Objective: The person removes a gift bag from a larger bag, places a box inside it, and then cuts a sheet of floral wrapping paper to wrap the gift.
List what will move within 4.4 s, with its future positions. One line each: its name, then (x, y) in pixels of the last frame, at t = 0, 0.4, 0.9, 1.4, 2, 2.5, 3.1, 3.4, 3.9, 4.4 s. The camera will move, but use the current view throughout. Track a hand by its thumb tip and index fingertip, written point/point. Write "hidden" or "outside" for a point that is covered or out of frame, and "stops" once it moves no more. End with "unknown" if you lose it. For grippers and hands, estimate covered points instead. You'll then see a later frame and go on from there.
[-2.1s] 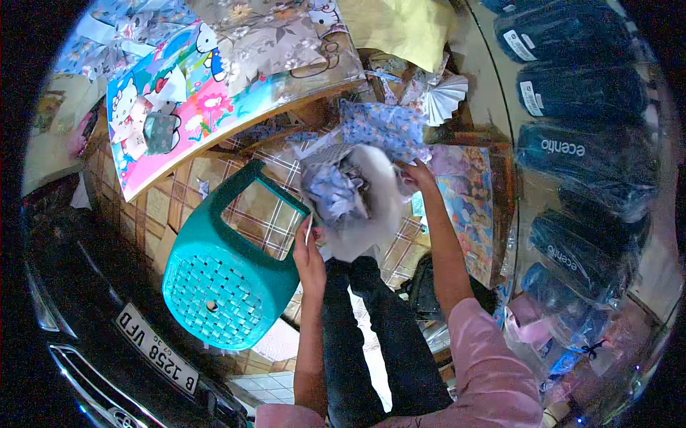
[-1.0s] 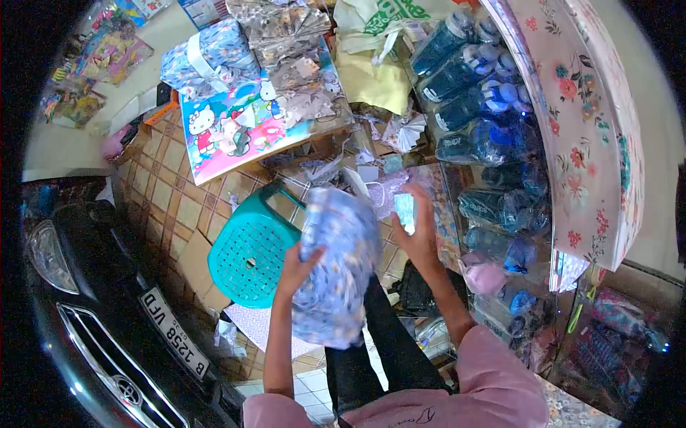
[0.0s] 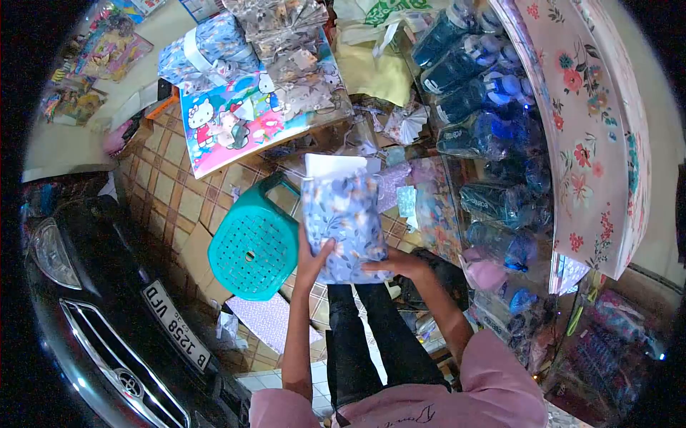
paper gift bag with white lining and handles: (326, 176) (326, 176) (329, 196) (320, 184) (321, 164) (331, 176) (345, 176) (352, 183) (346, 178) (343, 180)
blue floral wrapping paper: (343, 223) (326, 229) (390, 175) (331, 198) (336, 194) (332, 191) (336, 180) stops
purple patterned paper scrap: (392, 184) (392, 184) (392, 184) (392, 184) (392, 184) (392, 184) (392, 184) (392, 184) (392, 184) (412, 177)
left hand: (332, 242)/(306, 221) (324, 258)/(311, 239) (326, 235)/(320, 220) (322, 206)/(309, 196) (338, 214)/(331, 203) (333, 213)/(319, 200) (349, 224)/(343, 211) (338, 195)/(328, 183) (319, 193)/(301, 184) (348, 210)/(343, 196)
right hand: (363, 262)/(362, 241) (347, 259)/(353, 226) (371, 208)/(378, 203) (331, 201)/(335, 194) (335, 197)/(338, 191) (336, 196)/(337, 190) (342, 195)/(346, 189) (336, 191)/(335, 186) (382, 209)/(379, 210) (398, 195)/(407, 193)

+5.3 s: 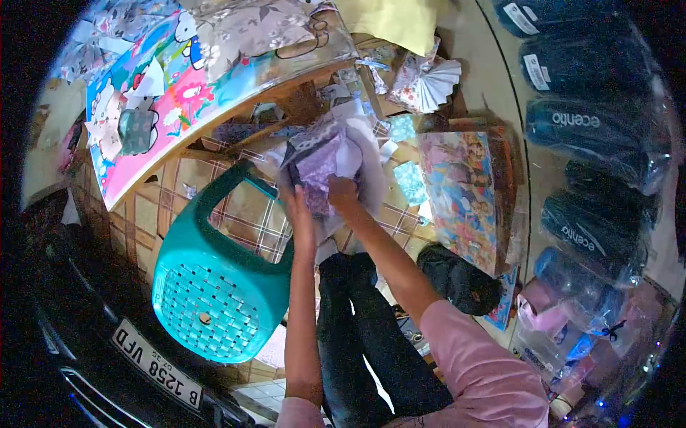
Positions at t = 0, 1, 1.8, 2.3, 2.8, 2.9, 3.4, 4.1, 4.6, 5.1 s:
paper gift bag with white lining and handles: (330, 171) (330, 172) (324, 177) (318, 185) (328, 178) (336, 175) (333, 174) (342, 176) (371, 119) (369, 128)
purple patterned paper scrap: (324, 171) (329, 161) (331, 157) (328, 164) (327, 165) (333, 167) (339, 169) (349, 172) (381, 118) (385, 125)
teal patterned paper scrap: (409, 182) (411, 178) (396, 144) (402, 167) (409, 201) (422, 232) (300, 170) (322, 199) (347, 140) (346, 149)
small teal patterned paper scrap: (402, 127) (402, 127) (402, 129) (387, 153) hidden hidden hidden hidden hidden hidden
white paper piece: (348, 111) (348, 111) (348, 111) (348, 111) (420, 133) (447, 150) (327, 146) (323, 153) (357, 94) (354, 96)
left hand: (296, 185)/(283, 181) (358, 193)/(346, 178) (354, 183)/(331, 171) (339, 189)/(320, 176) (354, 205)/(349, 187) (361, 219)/(359, 201) (306, 220)/(305, 220) (302, 206)/(307, 202) (317, 123)/(331, 120) (329, 186)/(312, 172)
right hand: (334, 190)/(333, 178) (403, 186)/(423, 172) (398, 133)/(409, 128) (360, 179)/(370, 169) (405, 182)/(413, 174) (415, 220)/(424, 209) (303, 182)/(310, 168) (396, 146)/(405, 137) (430, 84)/(428, 75) (424, 146)/(450, 123)

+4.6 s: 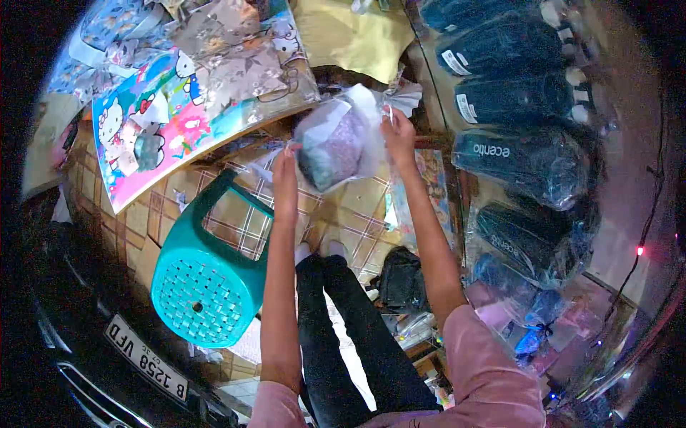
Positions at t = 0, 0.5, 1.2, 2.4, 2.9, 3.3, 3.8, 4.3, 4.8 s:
box in pink floral wrapping paper: hidden hidden hidden hidden hidden (647, 82) hidden hidden outside
left hand: (288, 152)/(300, 148) (298, 200)/(285, 187) (387, 370)/(369, 349) unknown
right hand: (383, 115)/(384, 106) (375, 168)/(398, 149) (368, 416)/(351, 366) unknown

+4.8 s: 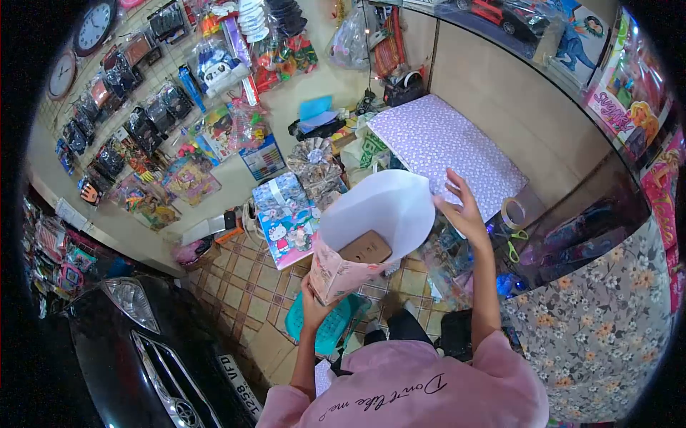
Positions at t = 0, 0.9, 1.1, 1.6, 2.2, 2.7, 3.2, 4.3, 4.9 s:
box in pink floral wrapping paper: (367, 238) (323, 299) (310, 312) (309, 307) (304, 308) (303, 303) (300, 305) (306, 307) (314, 304)
left hand: (344, 298)/(311, 273) (314, 328)/(300, 319) (305, 336)/(292, 328) (303, 338)/(284, 324) (299, 340)/(287, 329) (296, 335)/(285, 311) (281, 314)/(275, 303) (277, 318)/(277, 314) (282, 314)/(284, 313)
right hand: (441, 195)/(447, 175) (347, 275)/(353, 273) (328, 286)/(330, 283) (342, 275)/(333, 281) (325, 312)/(314, 298) (324, 321)/(306, 305) (310, 302)/(297, 292) (309, 286)/(307, 284) (323, 285)/(323, 285)

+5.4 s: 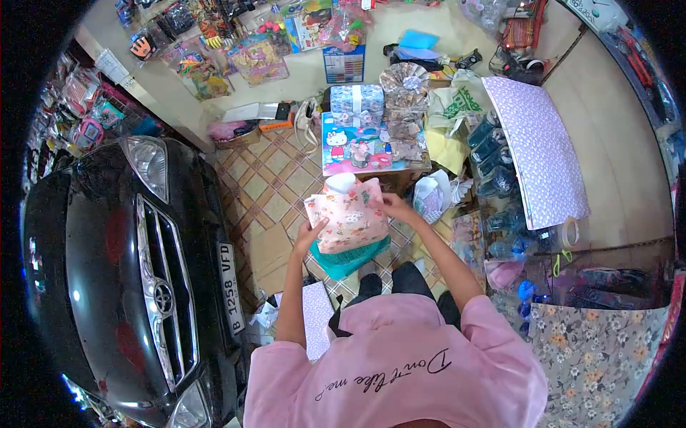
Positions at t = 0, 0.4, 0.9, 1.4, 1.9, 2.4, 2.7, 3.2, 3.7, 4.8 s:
box in pink floral wrapping paper: (347, 216) (351, 220) (352, 222) (355, 229) (356, 236) (356, 234) (356, 237) (359, 246) (356, 237) (355, 217)
left hand: (326, 220)/(325, 216) (319, 224)/(323, 219) (325, 227)/(313, 205) (302, 239)/(303, 219) (305, 255)/(319, 243) (321, 273)/(313, 234) (320, 257)/(314, 244) (322, 267)/(320, 257) (313, 252)/(315, 253) (312, 230)/(317, 238)
right hand: (372, 205)/(371, 203) (378, 216)/(376, 199) (380, 211)/(382, 190) (410, 212)/(403, 188) (415, 216)/(398, 213) (405, 246)/(394, 213) (398, 232)/(395, 223) (406, 243)/(404, 235) (398, 220)/(395, 223) (395, 204)/(396, 210)

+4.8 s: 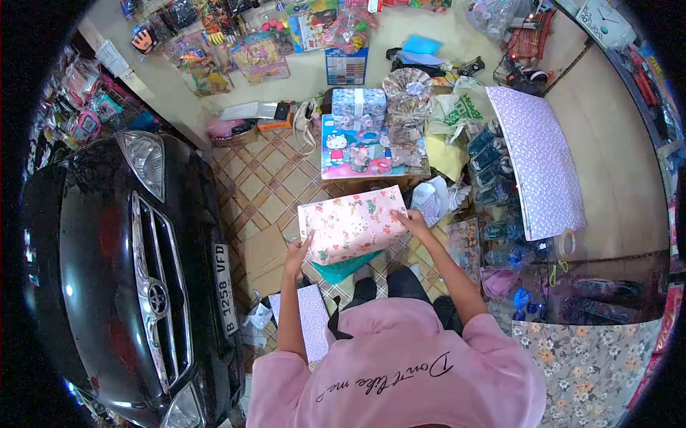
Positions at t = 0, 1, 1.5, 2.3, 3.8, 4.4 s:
box in pink floral wrapping paper: (353, 225) (350, 230) (339, 239) (344, 244) (326, 234) (334, 234)
left hand: (309, 236)/(314, 244) (308, 244)/(315, 250) (309, 261)/(312, 259) (310, 273)/(305, 253) (304, 244)/(304, 238) (315, 228)/(320, 203)
right hand: (393, 212)/(394, 219) (300, 231)/(305, 224) (295, 230)/(311, 223) (308, 260)/(303, 249) (297, 290)/(302, 275) (327, 302)/(337, 261)

